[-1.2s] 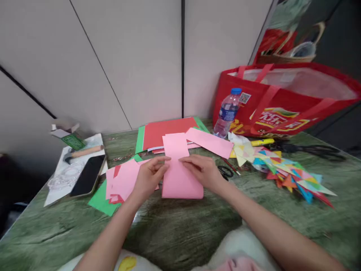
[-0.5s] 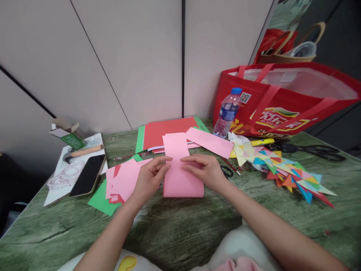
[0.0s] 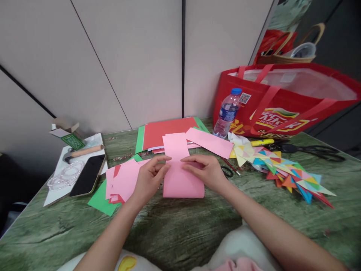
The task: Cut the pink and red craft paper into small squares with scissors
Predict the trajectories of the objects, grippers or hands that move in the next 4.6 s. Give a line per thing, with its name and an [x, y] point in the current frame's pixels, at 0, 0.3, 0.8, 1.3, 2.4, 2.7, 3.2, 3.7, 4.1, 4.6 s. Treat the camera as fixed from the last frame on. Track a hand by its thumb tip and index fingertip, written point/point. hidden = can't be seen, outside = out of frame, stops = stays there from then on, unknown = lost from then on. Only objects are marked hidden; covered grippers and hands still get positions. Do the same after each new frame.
pink paper sheet: [183, 179] [183, 179] [183, 179] [183, 181] [178, 166] [179, 166] [180, 163] [181, 163] [180, 164] [181, 161]
left hand: [169, 166]/[170, 160] [169, 166]/[170, 161] [170, 167]/[171, 163] [170, 167]/[171, 162] [176, 168]/[174, 161] [173, 166]/[173, 162] [167, 161]/[170, 164] [164, 160]/[169, 160] [161, 159]/[165, 161] [179, 168]/[173, 182]
right hand: [184, 167]/[181, 163] [184, 167]/[183, 162] [184, 168]/[183, 164] [184, 168]/[182, 165] [190, 156]/[189, 157] [190, 156]/[190, 156] [193, 153]/[192, 154] [193, 154]/[193, 155] [192, 154]/[192, 155] [194, 152]/[194, 153]

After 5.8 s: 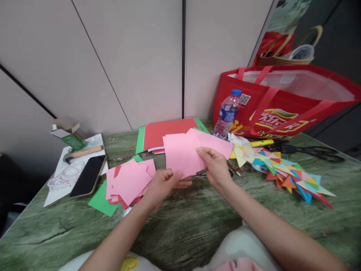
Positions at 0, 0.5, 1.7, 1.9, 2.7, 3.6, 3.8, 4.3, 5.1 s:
pink paper sheet: [184, 158] [178, 157] [186, 190] [186, 187] [178, 171] [124, 180] stops
pink paper sheet: [175, 140] [175, 140] [175, 140] [175, 140] [175, 140] [175, 140] [175, 140] [177, 157] [164, 167]
right hand: [198, 150]/[198, 151] [190, 155]/[191, 159] [190, 166]/[189, 170] [193, 160]/[191, 162] [190, 156]/[188, 161] [184, 180]/[178, 168] [184, 181]/[178, 168] [184, 182]/[178, 169] [178, 181]/[173, 183]

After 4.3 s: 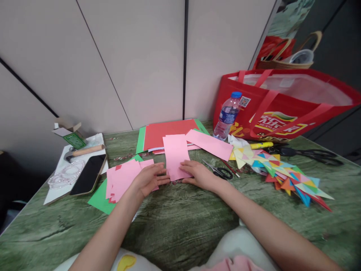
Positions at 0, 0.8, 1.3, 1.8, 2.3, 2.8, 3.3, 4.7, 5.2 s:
pink paper sheet: [177, 157] [165, 166] [178, 177] stops
left hand: [165, 167]/[165, 164] [162, 159]/[166, 159] [180, 178]/[182, 169] [169, 162]/[173, 160] [168, 163]/[170, 158] stops
right hand: [183, 182]/[178, 169] [178, 181]/[173, 183] [181, 169]/[182, 169] [182, 168]/[180, 160] [182, 168]/[180, 162] stops

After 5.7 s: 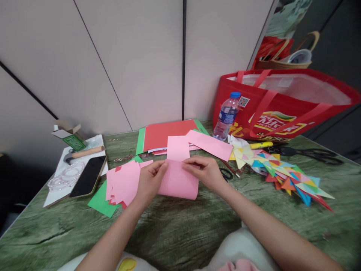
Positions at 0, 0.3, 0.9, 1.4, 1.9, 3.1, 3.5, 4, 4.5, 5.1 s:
pink paper sheet: [178, 180] [178, 180] [179, 182] [178, 170] [177, 165] [177, 165] [177, 165] [177, 165] [178, 163] [186, 193]
left hand: [168, 164]/[171, 165] [168, 164]/[171, 165] [170, 166]/[174, 168] [170, 165]/[168, 156] [175, 167]/[174, 166] [166, 161]/[169, 160] [162, 159]/[166, 160] [161, 158]/[164, 158] [162, 158]/[170, 165] [179, 181]/[167, 193]
right hand: [184, 167]/[182, 166] [184, 167]/[182, 166] [184, 170]/[182, 172] [188, 159]/[187, 162] [189, 158]/[188, 160] [189, 158]/[189, 160] [189, 158]/[189, 160] [189, 159]/[189, 161] [191, 157]/[190, 158] [185, 167]/[181, 155]

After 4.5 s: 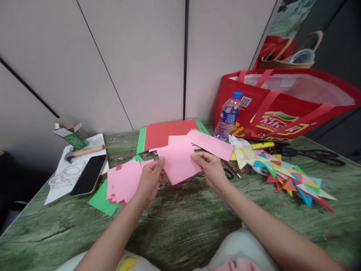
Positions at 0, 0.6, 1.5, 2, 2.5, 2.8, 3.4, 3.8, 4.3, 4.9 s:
pink paper sheet: [179, 162] [187, 193] [188, 195] [175, 192] [141, 186] [123, 182] stops
pink paper sheet: [177, 140] [177, 140] [177, 140] [177, 140] [177, 140] [177, 140] [175, 158] [166, 159] [181, 180] [184, 183]
left hand: [163, 157]/[171, 165] [180, 180]/[168, 192] [181, 181]/[170, 193] [168, 179]/[156, 190] unknown
right hand: [192, 156]/[191, 158] [186, 166]/[182, 154] [183, 174]/[178, 173] [189, 170]/[187, 174] [185, 177]/[179, 163] [186, 176]/[179, 169] [184, 183]/[177, 169] [183, 174]/[177, 175] [184, 166]/[182, 168] [182, 168]/[181, 166]

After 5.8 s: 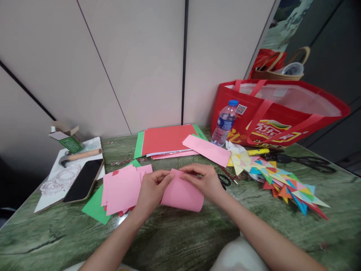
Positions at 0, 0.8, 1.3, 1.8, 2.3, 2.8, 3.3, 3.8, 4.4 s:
pink paper sheet: [182, 191] [183, 192] [182, 195] [176, 183] [175, 181] [175, 181] [176, 190] [179, 195] [177, 175]
left hand: [175, 176]/[177, 178] [175, 175]/[178, 174] [174, 175]/[176, 174] [163, 167]/[163, 167] [161, 166]/[161, 166] [161, 166]/[161, 165] [166, 171]/[169, 171] [173, 176]/[174, 171] [171, 172]/[170, 168]
right hand: [182, 175]/[179, 174] [182, 176]/[180, 175] [180, 179]/[178, 175] [186, 171]/[184, 166] [188, 169]/[187, 162] [188, 169]/[187, 163] [184, 174]/[179, 171] [182, 177]/[180, 180] [189, 165]/[186, 165]

